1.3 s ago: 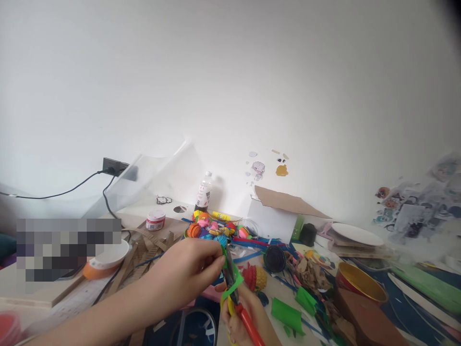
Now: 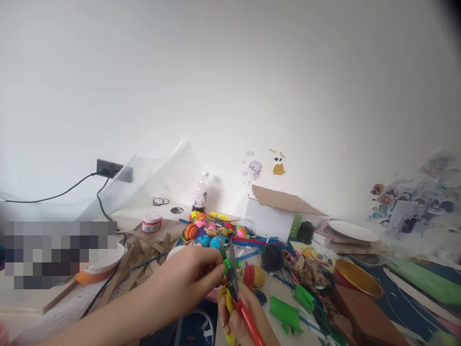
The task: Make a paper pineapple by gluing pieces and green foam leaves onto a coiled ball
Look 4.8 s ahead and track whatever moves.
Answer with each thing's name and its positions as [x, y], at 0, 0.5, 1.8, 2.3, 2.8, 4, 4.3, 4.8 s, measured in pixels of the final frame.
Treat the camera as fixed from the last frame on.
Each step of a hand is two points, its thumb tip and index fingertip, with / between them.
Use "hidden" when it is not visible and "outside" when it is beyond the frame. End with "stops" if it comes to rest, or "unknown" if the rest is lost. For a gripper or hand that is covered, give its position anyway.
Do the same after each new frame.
scissors with red and yellow handles: [234, 293] [236, 293] [231, 296] [232, 296] [230, 297] [123, 319] [129, 321] [139, 324]
small green foam leaf: [227, 263] [231, 265] [223, 270] [221, 265] [220, 263] hidden hidden [208, 232]
pink hot glue gun: [208, 294] [208, 294] [208, 294] [208, 294] [208, 294] [208, 294] [208, 294] [184, 280]
left hand: [225, 263]/[211, 284] [228, 271]/[215, 290] [214, 271]/[203, 287] [217, 261]/[201, 279] [213, 259]/[199, 275] [180, 235]/[177, 253] [193, 247]/[190, 258] [203, 236]/[204, 242]
right hand: [232, 311]/[212, 290] [234, 307]/[212, 284] [229, 313]/[212, 290] [232, 313]/[213, 290] [225, 315]/[214, 304] [124, 334]/[136, 285] unknown

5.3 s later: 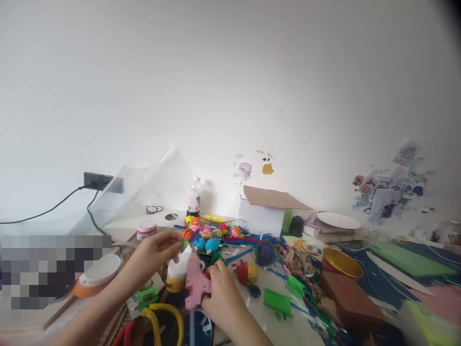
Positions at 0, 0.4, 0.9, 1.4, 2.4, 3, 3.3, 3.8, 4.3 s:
small green foam leaf: [184, 244] [183, 244] [186, 252] [188, 259] [184, 262] [190, 256] [193, 252] hidden hidden
pink hot glue gun: [195, 279] [200, 273] [222, 255] [222, 254] [220, 261] [222, 259] stops
left hand: [185, 243]/[183, 242] [182, 242]/[179, 244] [188, 254]/[187, 257] [188, 257]/[188, 258] [189, 250]/[189, 249] [191, 251]/[189, 253] [192, 253]/[191, 251] [197, 265]/[197, 267] [202, 286]/[195, 293]
right hand: [209, 294]/[204, 279] [201, 288]/[206, 280] [220, 259]/[213, 268] [223, 253]/[213, 266] [220, 253]/[219, 285] [230, 249]/[215, 273] [231, 249]/[216, 274] [233, 248]/[223, 276] [233, 247]/[222, 276]

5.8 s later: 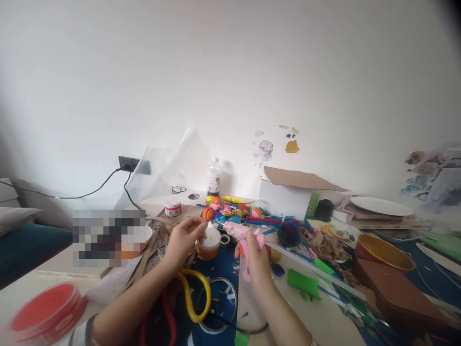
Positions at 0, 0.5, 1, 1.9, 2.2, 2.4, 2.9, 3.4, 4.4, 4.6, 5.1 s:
small green foam leaf: [202, 219] [211, 228] [212, 230] [212, 230] [212, 229] [212, 230] [212, 228] [212, 229] [211, 227] stops
left hand: [208, 222]/[206, 224] [215, 227]/[212, 229] [213, 226]/[209, 233] [214, 227]/[208, 232] [212, 226]/[208, 231] [213, 227]/[209, 231] [212, 226]/[208, 231] stops

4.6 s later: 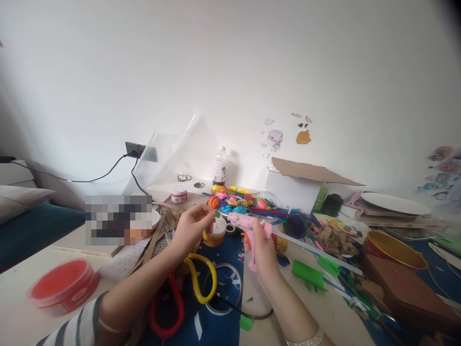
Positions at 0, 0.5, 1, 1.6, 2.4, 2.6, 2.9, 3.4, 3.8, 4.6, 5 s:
small green foam leaf: [218, 214] [216, 213] [216, 213] [213, 207] [217, 211] [218, 211] [218, 212] [220, 213] [224, 219] [227, 226] [227, 227]
pink hot glue gun: [250, 226] [251, 226] [250, 225] [245, 228] [230, 243] stops
red and yellow coiled paper ball: [281, 243] [281, 243] [281, 243] [281, 243] [274, 240] [276, 240] [277, 240] [277, 242] [274, 224] [244, 224] [244, 224]
left hand: [218, 211]/[214, 216] [217, 210]/[213, 215] [217, 209]/[213, 214] [213, 205]/[210, 210] [218, 208]/[214, 214] [218, 209]/[214, 215] [219, 210]/[215, 216] [220, 211]/[216, 217] [225, 217]/[220, 223] [228, 222]/[222, 230] [227, 222]/[221, 231]
right hand: [254, 218]/[248, 241] [256, 218]/[249, 242] [255, 219]/[246, 242] [244, 225]/[244, 243] [288, 240]/[272, 227] [296, 252]/[273, 228] [288, 253]/[274, 227] [290, 252]/[268, 234] [277, 238]/[274, 213] [244, 239]/[251, 212] [242, 238]/[250, 213]

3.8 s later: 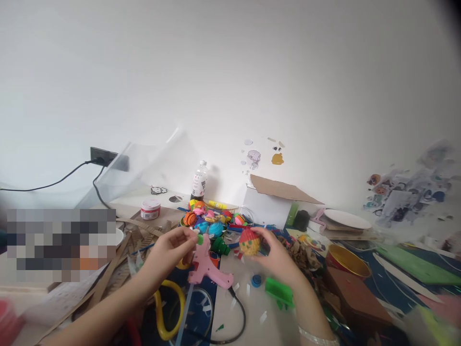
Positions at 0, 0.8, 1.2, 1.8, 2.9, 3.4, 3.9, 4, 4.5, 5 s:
small green foam leaf: [200, 239] [202, 247] [202, 247] [201, 249] [202, 247] hidden hidden hidden hidden hidden
red and yellow coiled paper ball: [249, 242] [220, 244] [219, 243] [216, 247] [217, 246] [226, 242] [251, 242] stops
left hand: [201, 236]/[195, 243] [203, 242]/[196, 251] [202, 243]/[195, 252] [201, 244]/[194, 254] [204, 245]/[200, 250] [202, 240]/[200, 245] [201, 240]/[199, 248] [201, 240]/[200, 248] [185, 222]/[187, 235] [192, 230]/[191, 240]
right hand: [252, 257]/[250, 231] [219, 259]/[228, 231] [217, 259]/[227, 231] [214, 261]/[223, 233] [217, 261]/[224, 232] [226, 256]/[233, 228] [254, 252]/[255, 233] [253, 253]/[253, 233] [251, 254]/[249, 231] [212, 279]/[206, 252]

